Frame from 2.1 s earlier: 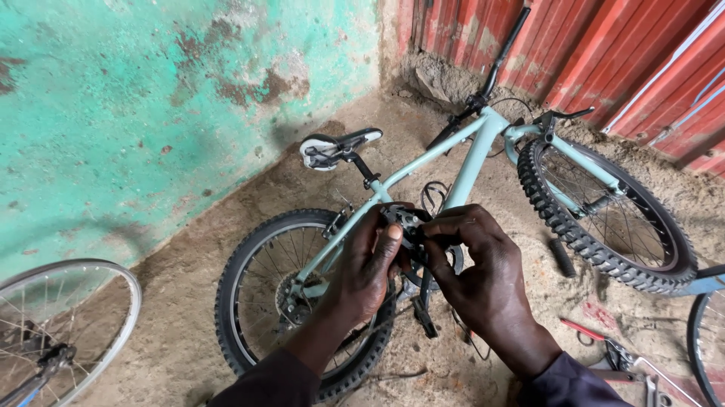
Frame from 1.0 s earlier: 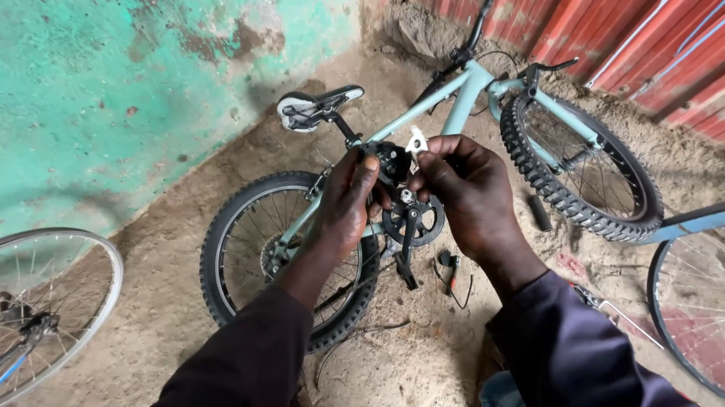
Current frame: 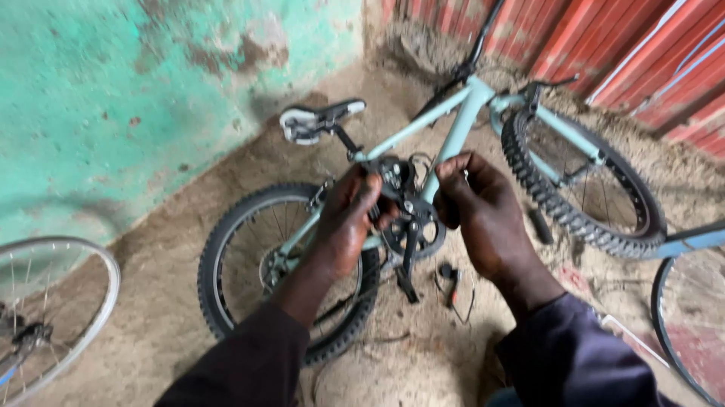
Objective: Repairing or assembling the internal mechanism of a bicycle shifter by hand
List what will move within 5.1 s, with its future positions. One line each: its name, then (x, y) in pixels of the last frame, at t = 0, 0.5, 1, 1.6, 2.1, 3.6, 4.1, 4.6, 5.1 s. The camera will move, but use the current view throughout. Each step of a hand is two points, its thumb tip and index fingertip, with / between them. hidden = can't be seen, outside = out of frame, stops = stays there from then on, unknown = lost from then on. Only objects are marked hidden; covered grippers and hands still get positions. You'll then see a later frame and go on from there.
black shifter housing with lever: (390, 177) (350, 177) (345, 171) (335, 160) (334, 162) (304, 167) (295, 167) (356, 175) (374, 185)
shifter mechanism with silver ratchet and cable: (410, 210) (410, 210) (410, 210) (390, 198) (388, 187) (285, 199) (309, 202) (380, 159) (388, 150)
left hand: (373, 175)/(387, 184) (330, 166)/(354, 170) (324, 163)/(348, 172) (312, 154)/(339, 166) (313, 153)/(338, 169) (274, 168)/(287, 165) (266, 165)/(300, 168) (330, 170)/(358, 180) (346, 184)/(365, 182)
right hand: (444, 168)/(441, 177) (455, 184)/(434, 194) (458, 196)/(463, 198) (396, 225)/(404, 201) (397, 209)/(406, 188) (353, 222)/(364, 187) (389, 209)/(378, 196) (431, 182)/(421, 178) (431, 183)/(429, 176)

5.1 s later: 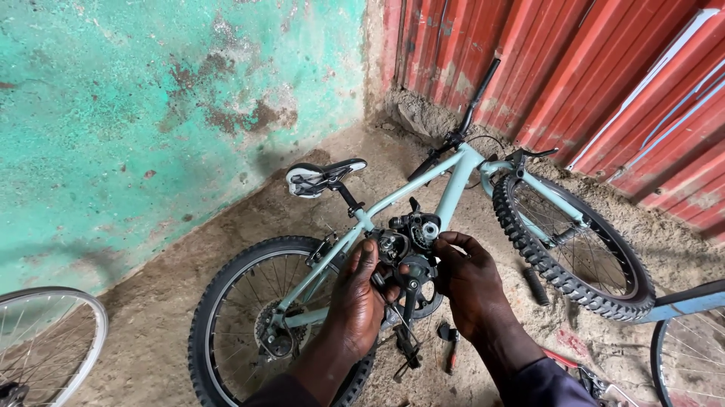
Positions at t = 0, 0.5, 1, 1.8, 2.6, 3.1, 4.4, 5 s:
right hand: (441, 246)/(438, 239) (416, 264)/(426, 236) (417, 264)/(429, 235) (428, 261)/(439, 235) (435, 260)/(441, 237) (435, 253)/(432, 240) (434, 257)/(432, 249) (425, 255)/(434, 243)

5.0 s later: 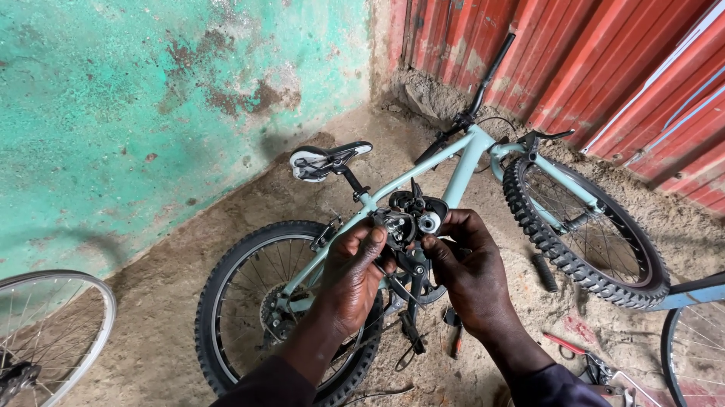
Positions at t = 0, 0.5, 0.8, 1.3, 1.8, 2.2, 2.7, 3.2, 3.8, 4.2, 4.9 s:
black shifter housing with lever: (397, 230) (395, 228) (395, 228) (397, 232) (397, 235) (397, 238) (393, 241) (389, 238) (392, 242) (395, 243) (405, 250)
left hand: (380, 230)/(384, 238) (378, 229)/(380, 237) (381, 226)/(383, 235) (376, 231)/(381, 236) (378, 237)/(380, 242) (380, 237)/(381, 239) (378, 243)/(382, 228) (378, 241)/(382, 235) (378, 241)/(376, 194) (379, 241)/(392, 218) (385, 249)/(399, 207)
right hand: (426, 238)/(436, 225) (435, 235)/(433, 226) (435, 235)/(429, 227) (427, 237)/(442, 206) (428, 235)/(441, 209) (427, 236)/(444, 210) (426, 241)/(442, 209) (431, 241)/(456, 214) (442, 235)/(456, 210) (448, 229)/(456, 209) (433, 240)/(444, 221)

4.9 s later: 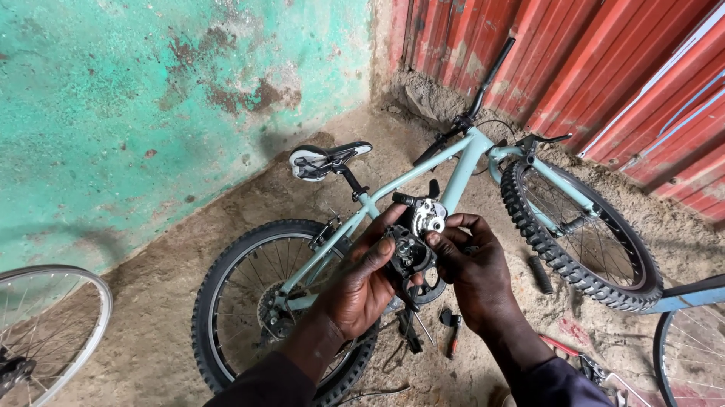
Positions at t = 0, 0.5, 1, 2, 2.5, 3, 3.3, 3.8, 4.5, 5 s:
shifter mechanism with silver ratchet and cable: (428, 217) (425, 223) (430, 215) (443, 215) (439, 221) (425, 224) (415, 210) (399, 198) stops
left hand: (390, 249)/(403, 208) (391, 244)/(408, 206) (390, 241)/(403, 205) (399, 240)/(399, 212) (406, 258)/(407, 231) (415, 262)/(416, 255) (399, 251)/(410, 235) (392, 246)/(397, 219) (393, 250)/(395, 208) (394, 249)/(398, 207)
right hand: (436, 241)/(447, 223) (426, 239)/(442, 227) (438, 230)/(453, 216) (463, 222)/(460, 210) (458, 230)/(454, 214) (444, 232)/(441, 218) (465, 216)/(468, 210) (409, 282)/(413, 254) (405, 285)/(410, 258) (409, 281)/(401, 256)

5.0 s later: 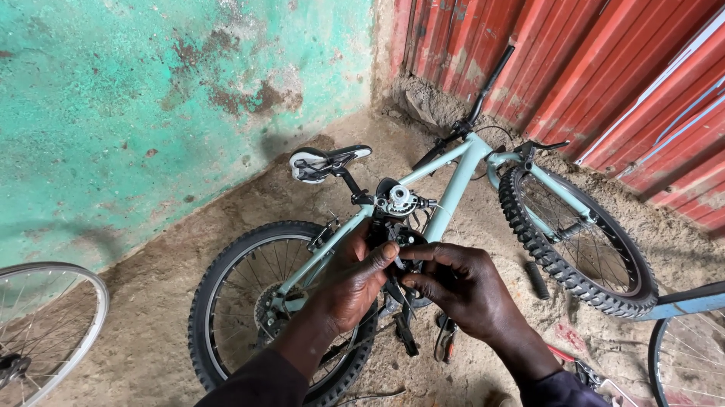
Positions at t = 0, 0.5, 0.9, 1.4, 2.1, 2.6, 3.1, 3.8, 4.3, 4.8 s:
left hand: (396, 253)/(400, 211) (395, 251)/(400, 228) (396, 254)/(398, 221) (402, 262)/(405, 230) (406, 266)/(406, 235) (403, 263)/(404, 232) (404, 261)/(405, 234) (403, 260)/(401, 232) (404, 257)/(399, 238) (402, 254)/(393, 241)
right hand: (411, 286)/(403, 261) (412, 285)/(417, 259) (412, 284)/(419, 266) (407, 294)/(422, 269) (412, 285)/(423, 269) (413, 283)/(423, 254) (419, 286)/(424, 263) (416, 282)/(424, 260) (414, 280)/(417, 260) (414, 273)/(421, 249)

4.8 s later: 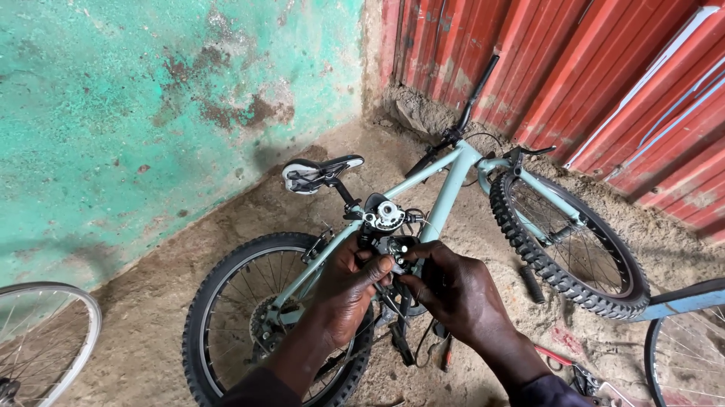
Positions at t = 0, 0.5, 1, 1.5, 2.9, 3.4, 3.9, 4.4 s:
small silver metal lever plate: (393, 261) (395, 265) (400, 266) (396, 265) (397, 269) stops
left hand: (391, 265)/(382, 252) (395, 268)/(388, 246) (397, 274)/(390, 243) (388, 264)/(385, 256) (393, 260)/(401, 244) (390, 261)/(396, 250) (392, 264)/(400, 246) (390, 261)/(394, 255)
right hand: (404, 283)/(410, 259) (406, 288)/(411, 264) (412, 288)/(419, 269) (405, 289)/(416, 271) (410, 283)/(418, 266) (411, 290)/(421, 268) (412, 294)/(413, 278) (411, 293)/(415, 272)

